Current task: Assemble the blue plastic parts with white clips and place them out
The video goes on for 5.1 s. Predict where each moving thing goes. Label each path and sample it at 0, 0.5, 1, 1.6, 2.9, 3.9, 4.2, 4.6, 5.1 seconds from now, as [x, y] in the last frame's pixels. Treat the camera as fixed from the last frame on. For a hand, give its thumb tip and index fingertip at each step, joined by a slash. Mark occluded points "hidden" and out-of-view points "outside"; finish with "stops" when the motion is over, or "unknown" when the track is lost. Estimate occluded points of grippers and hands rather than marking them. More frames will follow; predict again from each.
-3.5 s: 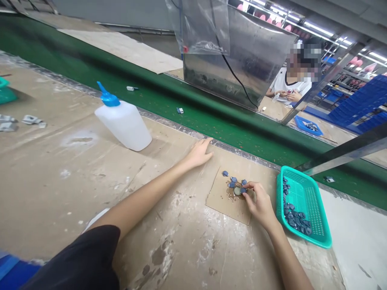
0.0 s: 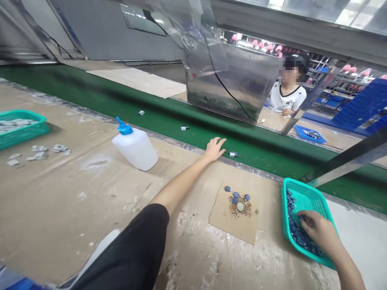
white clip with blue lever: [184, 128] [184, 128] [193, 134] [226, 185] [232, 215] [223, 150] [245, 149] stops
white clip with blue lever: [141, 112] [141, 112] [141, 112] [141, 112] [141, 112] [141, 112] [141, 112] [141, 112] [209, 134]
small blue plastic cap: hidden [249, 205] [246, 203] [253, 203] [244, 218] hidden hidden hidden hidden
left hand: [223, 150]/[224, 140] [192, 136]/[190, 125] [199, 137]/[200, 134] [237, 195]/[239, 185] [239, 218]/[245, 210] [228, 152]/[228, 148] [205, 139]/[203, 129] [202, 135]/[198, 128] [207, 138]/[209, 135]
right hand: [302, 221]/[297, 217] [254, 208]/[249, 207] [250, 208]/[246, 207] [255, 206]/[259, 204] [248, 216]/[245, 202] [292, 208]/[287, 199] [292, 207]/[288, 204] [296, 205]/[291, 202] [295, 204]/[292, 200]

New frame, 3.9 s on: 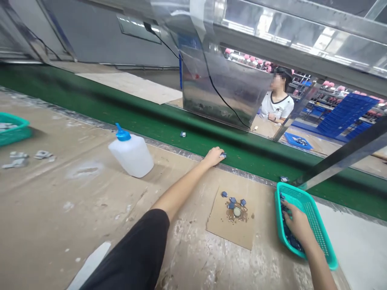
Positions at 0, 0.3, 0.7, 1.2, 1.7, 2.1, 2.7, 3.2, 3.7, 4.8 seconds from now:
white clip with blue lever: [223, 155] [242, 154] stops
white clip with blue lever: [183, 134] [183, 134] [183, 134] [204, 140] [233, 179] [237, 194] [239, 203] [245, 213] [256, 220] [242, 160]
small blue plastic cap: hidden hidden hidden hidden [244, 211] [244, 208] [246, 202] [253, 217] [260, 226] hidden
left hand: [224, 157]/[224, 153] [202, 144]/[199, 134] [198, 141]/[194, 133] [204, 144]/[205, 141] [235, 187]/[237, 177] [239, 202]/[242, 190] [242, 210]/[244, 200] [245, 217]/[254, 210] [254, 232]/[262, 219] [197, 185]/[194, 168]
right hand: [285, 209]/[280, 202] [285, 209]/[282, 206] [289, 206]/[284, 204] [288, 205]/[285, 202] [247, 214]/[239, 209] [246, 212]/[243, 208] [249, 205]/[260, 204] [257, 221]/[250, 203] [262, 236]/[250, 198] [287, 214]/[281, 209]

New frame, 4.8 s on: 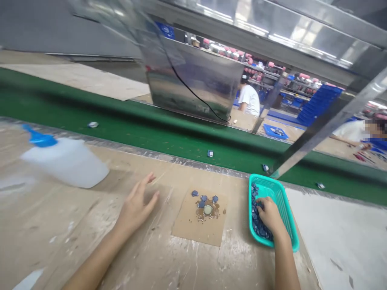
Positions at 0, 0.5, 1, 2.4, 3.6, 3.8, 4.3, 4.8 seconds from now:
white clip with blue lever: [93, 125] [93, 125] [93, 125] [93, 125] [161, 140] [186, 162] [168, 251] hidden
small blue plastic cap: hidden hidden hidden [213, 210] [212, 211] [220, 204] [222, 216] [212, 226]
left hand: [157, 191]/[153, 172] [157, 212]/[165, 196] [156, 203]/[167, 193] [161, 203]/[170, 189] [174, 140]/[171, 139] [191, 165]/[192, 158] [205, 231]/[214, 212] [202, 239]/[213, 216]

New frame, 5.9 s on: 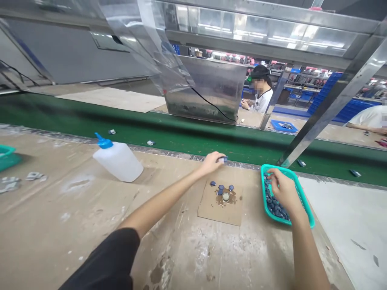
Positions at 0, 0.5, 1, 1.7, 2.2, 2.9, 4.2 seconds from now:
white clip with blue lever: [223, 160] [213, 150] stops
white clip with blue lever: [151, 143] [151, 143] [169, 141] [191, 192] [179, 190] [187, 197] [204, 205]
small blue plastic cap: hidden hidden hidden [237, 196] [229, 193] [218, 196] [219, 210]
left hand: [223, 163]/[225, 158] [183, 146]/[178, 137] [174, 143]/[173, 141] [207, 190]/[207, 191] [201, 191]/[204, 186] [206, 203]/[209, 194] [214, 212]/[222, 203]
right hand: [271, 179]/[264, 173] [276, 196]/[269, 192] [277, 194]/[273, 192] [239, 194]/[239, 193] [229, 196]/[229, 191] [220, 198]/[231, 192] [227, 208]/[232, 193]

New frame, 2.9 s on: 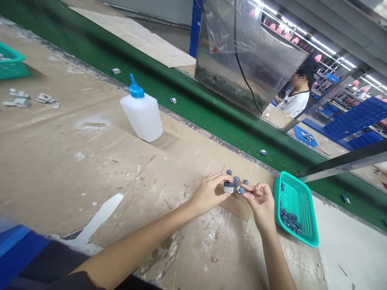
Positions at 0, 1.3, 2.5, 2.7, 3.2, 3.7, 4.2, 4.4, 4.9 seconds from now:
white clip with blue lever: [229, 188] [259, 208] [263, 152] stops
white clip with blue lever: [173, 100] [173, 100] [226, 124] [241, 155] [239, 165] [235, 176] [241, 187] [242, 190] [246, 195]
small blue plastic cap: [242, 190] [245, 206] hidden hidden hidden hidden hidden hidden hidden
small blue plastic cap: hidden hidden [290, 202] [269, 197] [248, 193] [241, 187] [246, 187] [246, 190] [248, 193]
left hand: [227, 193]/[233, 185] [240, 206]/[250, 201] [222, 129]/[222, 130] [231, 156]/[231, 153] [237, 173]/[237, 164] [237, 185]/[240, 173] [239, 192]/[244, 184] [241, 194]/[245, 186] [242, 195]/[249, 190]
right hand: [245, 193]/[257, 191] [254, 207]/[259, 193] [294, 201]/[290, 199] [271, 198]/[268, 193] [249, 192]/[246, 187] [243, 191]/[238, 190] [251, 188]/[257, 182] [249, 189]/[256, 182] [251, 194]/[259, 187]

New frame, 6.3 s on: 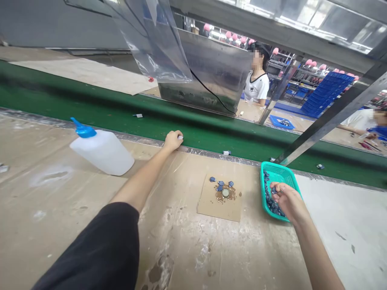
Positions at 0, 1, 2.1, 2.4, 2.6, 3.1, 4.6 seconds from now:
white clip with blue lever: [227, 153] [257, 170] [238, 159] [225, 149] stops
white clip with blue lever: hidden hidden hidden hidden [203, 173] [191, 183] [202, 203]
small blue plastic cap: [274, 190] [277, 222] [260, 219] [245, 211] [237, 199] [230, 187] [225, 198]
right hand: [279, 186]/[278, 192] [279, 221]/[275, 218] [262, 221]/[259, 218] [245, 213]/[243, 206] [237, 201]/[235, 196] [231, 190]/[232, 185] [223, 201]/[232, 193]

